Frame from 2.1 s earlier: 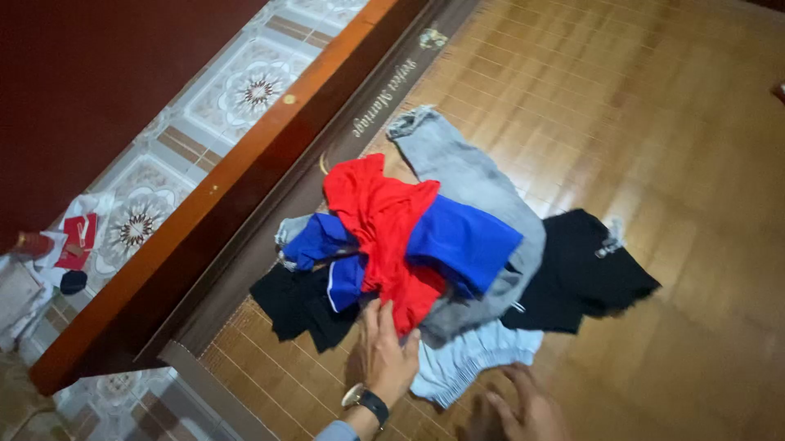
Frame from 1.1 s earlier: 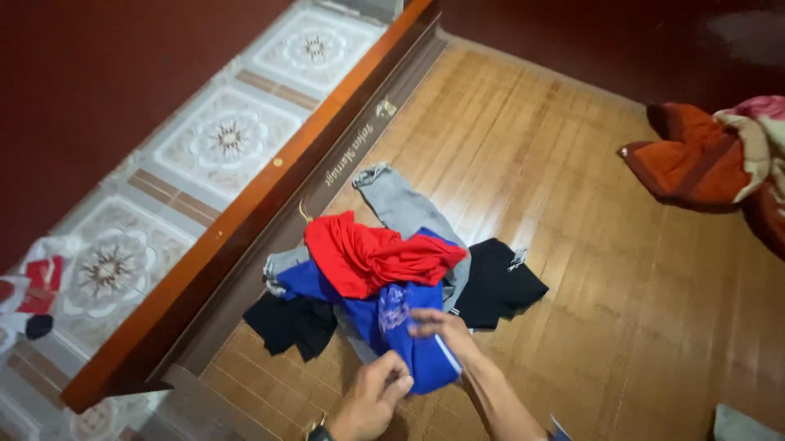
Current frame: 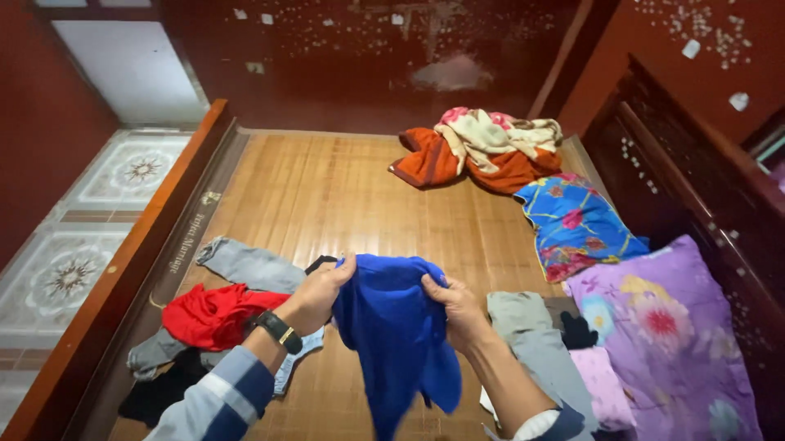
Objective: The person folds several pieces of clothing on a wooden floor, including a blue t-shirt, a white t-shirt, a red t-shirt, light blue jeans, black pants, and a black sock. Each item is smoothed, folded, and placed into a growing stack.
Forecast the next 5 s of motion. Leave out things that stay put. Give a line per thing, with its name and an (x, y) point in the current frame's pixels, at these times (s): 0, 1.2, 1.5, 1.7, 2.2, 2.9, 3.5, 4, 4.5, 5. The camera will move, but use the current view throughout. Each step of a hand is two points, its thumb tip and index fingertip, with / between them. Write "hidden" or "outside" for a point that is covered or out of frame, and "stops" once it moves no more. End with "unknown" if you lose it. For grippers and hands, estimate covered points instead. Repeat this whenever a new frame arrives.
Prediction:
blue polo shirt: (392, 325) (396, 285) (395, 299) (384, 310) (388, 289) (394, 302) (407, 303) (395, 293) (393, 314) (401, 289)
left hand: (354, 255)/(377, 275) (373, 247)/(394, 264) (379, 248)/(406, 258) (357, 240)/(384, 252) (305, 228)/(326, 241) (323, 250)/(327, 262) (404, 286)/(415, 265) (377, 292)/(405, 258) (356, 294)/(381, 270) (363, 286)/(361, 280)
right hand: (424, 277)/(407, 276) (428, 270)/(454, 259) (418, 282)/(428, 263) (416, 295)/(414, 285) (503, 242)/(495, 245) (479, 279)/(474, 279) (408, 285)/(417, 269) (427, 299)/(430, 280) (449, 261)/(436, 251) (463, 252)/(464, 259)

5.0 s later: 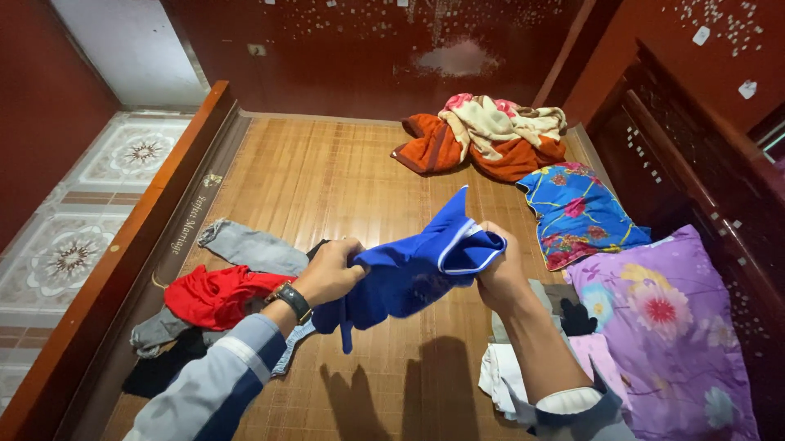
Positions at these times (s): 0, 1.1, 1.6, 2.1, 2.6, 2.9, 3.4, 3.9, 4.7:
blue polo shirt: (405, 272) (401, 282) (394, 253) (398, 289) (396, 321) (405, 311) (403, 302) (404, 311) (404, 341)
left hand: (366, 268)/(364, 262) (350, 242)/(365, 240) (343, 219)/(340, 211) (344, 261)/(338, 258) (352, 281)/(351, 281) (384, 269)/(384, 269) (370, 292)/(373, 288) (375, 366)/(391, 330) (378, 347)/(377, 348)
right hand: (469, 235)/(470, 243) (441, 282)/(455, 287) (453, 248)/(445, 240) (452, 271)/(443, 267) (448, 285)/(439, 288) (450, 253)/(446, 257) (432, 294)/(433, 280) (419, 373)/(415, 334) (429, 346)/(424, 342)

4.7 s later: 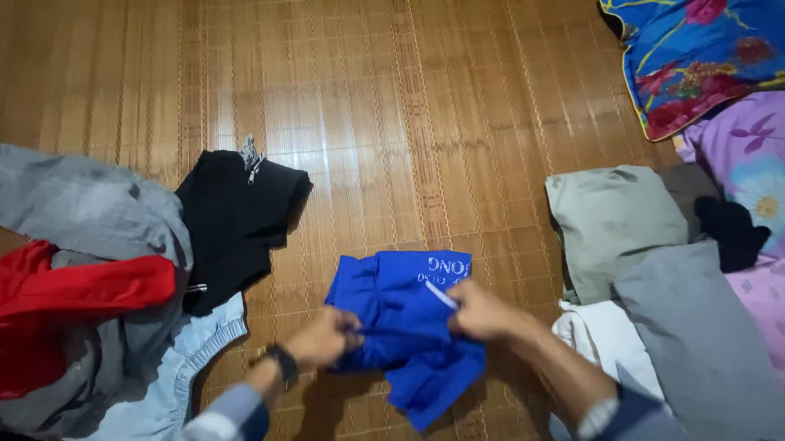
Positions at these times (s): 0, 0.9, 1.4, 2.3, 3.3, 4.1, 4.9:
blue polo shirt: (405, 325) (384, 291) (391, 287) (508, 347) (675, 257) stops
left hand: (360, 341)/(358, 340) (356, 314)/(357, 319) (377, 292)/(346, 288) (474, 335)/(466, 311) (548, 330)/(574, 276) outside/(68, 426) outside/(133, 436)
right hand: (453, 329)/(441, 319) (414, 310)/(410, 307) (411, 277)/(429, 257) (564, 377)/(543, 336) (633, 384)/(660, 356) (182, 375)/(201, 372) (247, 360)/(242, 348)

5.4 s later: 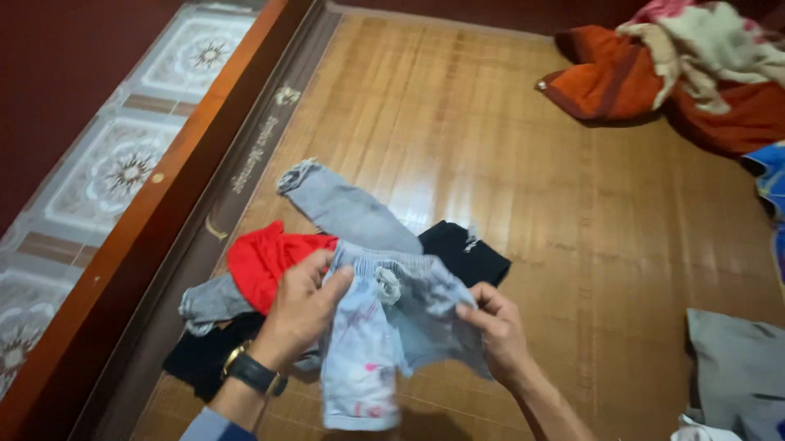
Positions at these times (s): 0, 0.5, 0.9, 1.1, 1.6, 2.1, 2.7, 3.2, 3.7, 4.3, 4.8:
light blue shorts: (392, 321) (639, 394) outside outside outside stops
black shorts with drawstring: (466, 254) (466, 254) (466, 254) (466, 254) (466, 254) (465, 263) (527, 348) outside outside outside outside
left hand: (351, 273)/(356, 273) (606, 362)/(620, 368) outside outside (577, 440)/(562, 440) (424, 355)/(417, 350) (489, 325)/(520, 272) outside outside (623, 357)/(654, 335) (305, 334)/(297, 301)
right hand: (459, 312)/(461, 311) (604, 388)/(623, 378) outside outside (629, 385)/(653, 355) (446, 301)/(462, 273) (559, 361)/(546, 358) outside outside (748, 378)/(762, 369) (384, 324)/(393, 304)

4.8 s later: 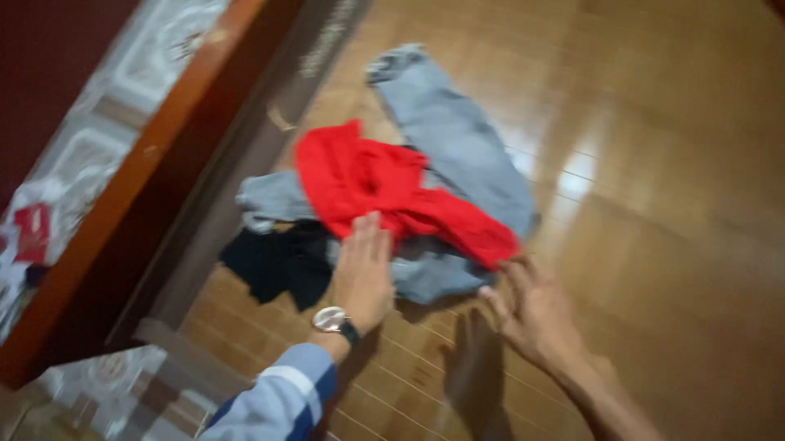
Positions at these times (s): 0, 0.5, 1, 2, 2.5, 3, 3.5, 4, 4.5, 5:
red Mickey Mouse t-shirt: (386, 190) (378, 190) (391, 206) hidden hidden hidden hidden hidden hidden hidden
left hand: (382, 267)/(381, 229) (312, 292)/(285, 256) (355, 264)/(306, 220) unknown
right hand: (488, 288)/(502, 265) (377, 255)/(367, 211) (440, 270)/(434, 269) unknown

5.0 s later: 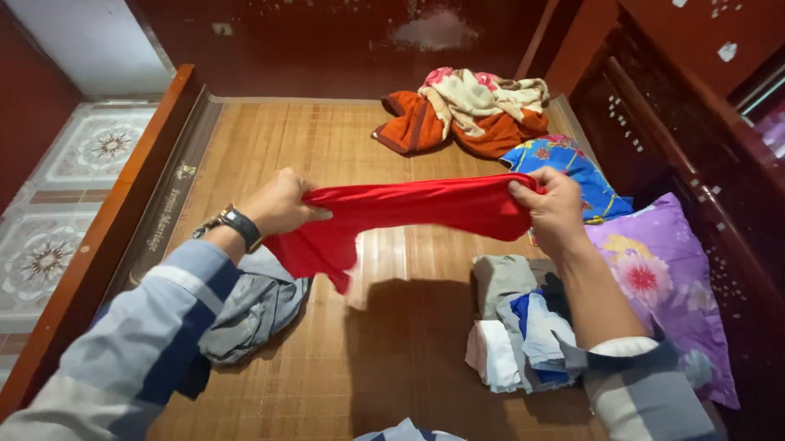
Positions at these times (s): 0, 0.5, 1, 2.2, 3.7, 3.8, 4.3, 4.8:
red Mickey Mouse t-shirt: (399, 211) (388, 252) (386, 181) (395, 316) (383, 278) (383, 282) (366, 279) (382, 276)
left hand: (326, 216)/(321, 203) (278, 237)/(281, 227) (288, 139)/(294, 129) (336, 384)/(341, 376) (320, 279)/(300, 276) (321, 290)/(294, 288) (323, 284)/(318, 282) (394, 283)/(374, 272)
right hand: (511, 183)/(517, 184) (527, 218)/(531, 217) (515, 159)/(514, 151) unknown

